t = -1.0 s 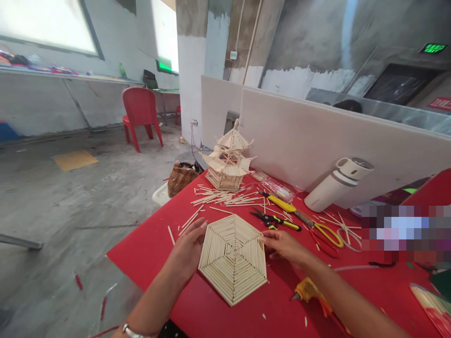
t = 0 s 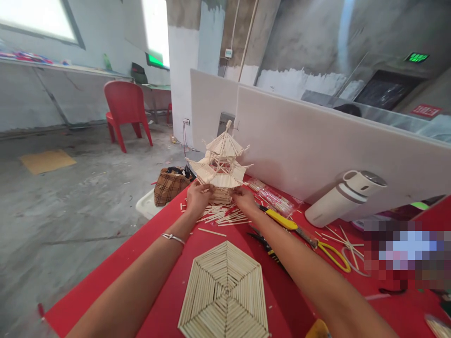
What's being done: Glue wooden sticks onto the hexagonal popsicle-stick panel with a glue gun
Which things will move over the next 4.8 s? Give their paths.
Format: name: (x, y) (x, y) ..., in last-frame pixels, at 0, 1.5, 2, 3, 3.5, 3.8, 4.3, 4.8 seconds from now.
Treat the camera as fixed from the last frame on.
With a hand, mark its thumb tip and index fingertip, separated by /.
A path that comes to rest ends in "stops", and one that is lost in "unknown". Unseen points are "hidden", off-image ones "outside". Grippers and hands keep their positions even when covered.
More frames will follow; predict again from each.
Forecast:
hexagonal wooden stick panel: (225, 293) (225, 293) (225, 293) (225, 293) (228, 295) (231, 288) (247, 305) (231, 307)
wooden stick pagoda model: (221, 169) (250, 237) (240, 171) (228, 182) stops
left hand: (214, 187)/(212, 188) (229, 220)/(209, 190) (210, 233)/(202, 190) (204, 216)/(203, 199) (200, 278)/(191, 276) (204, 290)/(199, 281) outside outside

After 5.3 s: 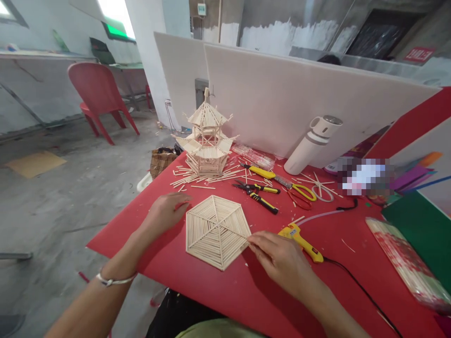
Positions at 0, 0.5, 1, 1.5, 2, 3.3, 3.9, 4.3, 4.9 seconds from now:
thin wooden stick: hidden hidden hidden hidden (216, 182) (225, 198) stops
left hand: (187, 203)/(192, 203) (212, 193)/(215, 193) (212, 196)/(215, 196) (207, 194)/(211, 196) (199, 187)/(202, 186) (209, 194)/(213, 195) stops
right hand: (254, 246)/(245, 242) (272, 228)/(265, 227) (261, 197)/(257, 199) (237, 178)/(234, 178) (228, 176)/(225, 178) (238, 202)/(237, 203) stops

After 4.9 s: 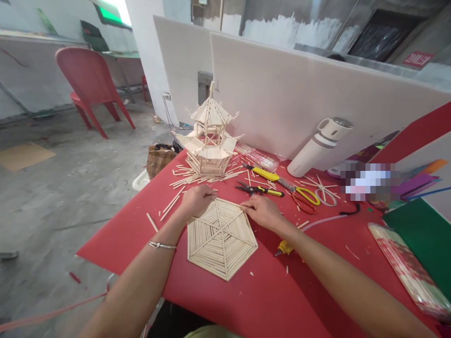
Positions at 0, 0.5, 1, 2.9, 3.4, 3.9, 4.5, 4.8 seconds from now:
thin wooden stick: (229, 202) (231, 202) (231, 202) (230, 202) (230, 202) (231, 204) (246, 201) (248, 198)
left hand: (212, 196)/(217, 197) (212, 196)/(216, 196) (212, 196)/(216, 196) (210, 196)/(216, 196) (211, 196)/(216, 197) (215, 193)/(221, 187) (243, 202)/(244, 204) (241, 198)/(244, 202)

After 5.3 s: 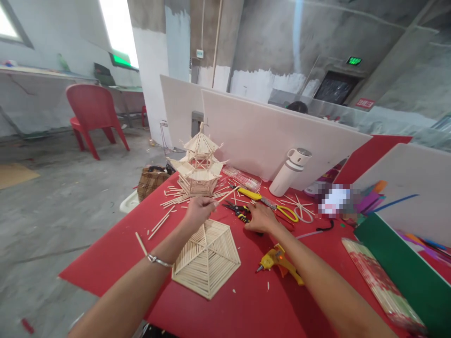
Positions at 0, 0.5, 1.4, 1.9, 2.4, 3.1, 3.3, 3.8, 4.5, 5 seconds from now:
black and yellow cutting pliers: (240, 212) (247, 214) (222, 222) (223, 227) (226, 229) (235, 237) (236, 238) (236, 237) (238, 214) (240, 213)
thin wooden stick: (225, 195) (218, 185) (216, 194) (217, 197) (220, 199) (219, 197) (220, 198) (212, 205) (208, 206) (216, 210)
left hand: (219, 203)/(216, 209) (215, 195)/(212, 199) (207, 203)/(207, 211) (208, 208)/(208, 215) (213, 211)/(210, 221) (213, 207)/(207, 218) (213, 208)/(206, 219) (215, 208)/(208, 219) (206, 208)/(205, 216) (211, 212)/(216, 212)
right hand: (246, 227)/(246, 210) (259, 211)/(238, 219) (226, 243)/(220, 211) (226, 249)/(218, 218) (232, 251)/(222, 218) (238, 260)/(225, 237) (238, 262)/(230, 245) (244, 261)/(224, 237) (242, 228)/(242, 215) (240, 222)/(241, 205)

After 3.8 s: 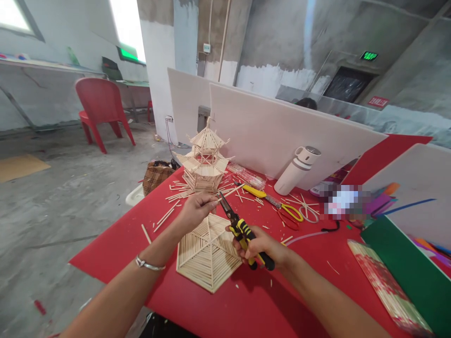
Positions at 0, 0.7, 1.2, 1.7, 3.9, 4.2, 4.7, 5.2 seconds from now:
black and yellow cutting pliers: (242, 232) (243, 210) (245, 209) (249, 204) stops
yellow hot glue gun: (280, 249) (280, 249) (280, 249) (280, 249) (222, 197) stops
thin wooden stick: (218, 199) (213, 201) (222, 205) (229, 211) hidden hidden hidden hidden
left hand: (221, 202)/(214, 213) (211, 203)/(210, 210) (216, 206)/(221, 208) (218, 209)/(219, 213) (202, 204)/(204, 206) stops
right hand: (249, 256)/(229, 232) (247, 225)/(246, 212) (245, 218)/(246, 201) (241, 214)/(237, 211) (233, 211)/(237, 203) stops

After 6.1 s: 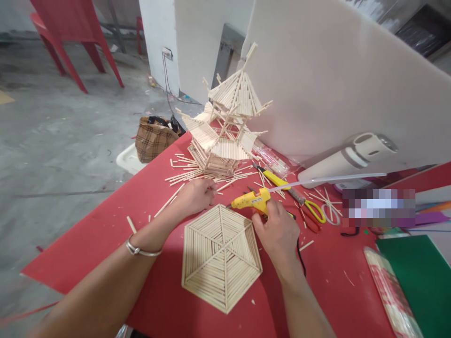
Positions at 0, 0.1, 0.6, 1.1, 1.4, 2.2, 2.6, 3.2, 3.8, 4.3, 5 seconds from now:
yellow hot glue gun: (254, 200) (255, 200) (259, 203) (263, 205) (265, 206) (272, 211) (275, 213) (281, 217) (284, 219) (284, 218) (274, 211)
right hand: (260, 211)/(265, 203) (261, 212)/(266, 204) (265, 213)/(269, 206) (268, 216)/(273, 209) (271, 218)/(275, 212) (279, 222)/(283, 216) (281, 225)/(286, 219) (287, 228)/(291, 225) (290, 229)/(294, 226) (290, 230)/(294, 227) (282, 223)/(284, 218)

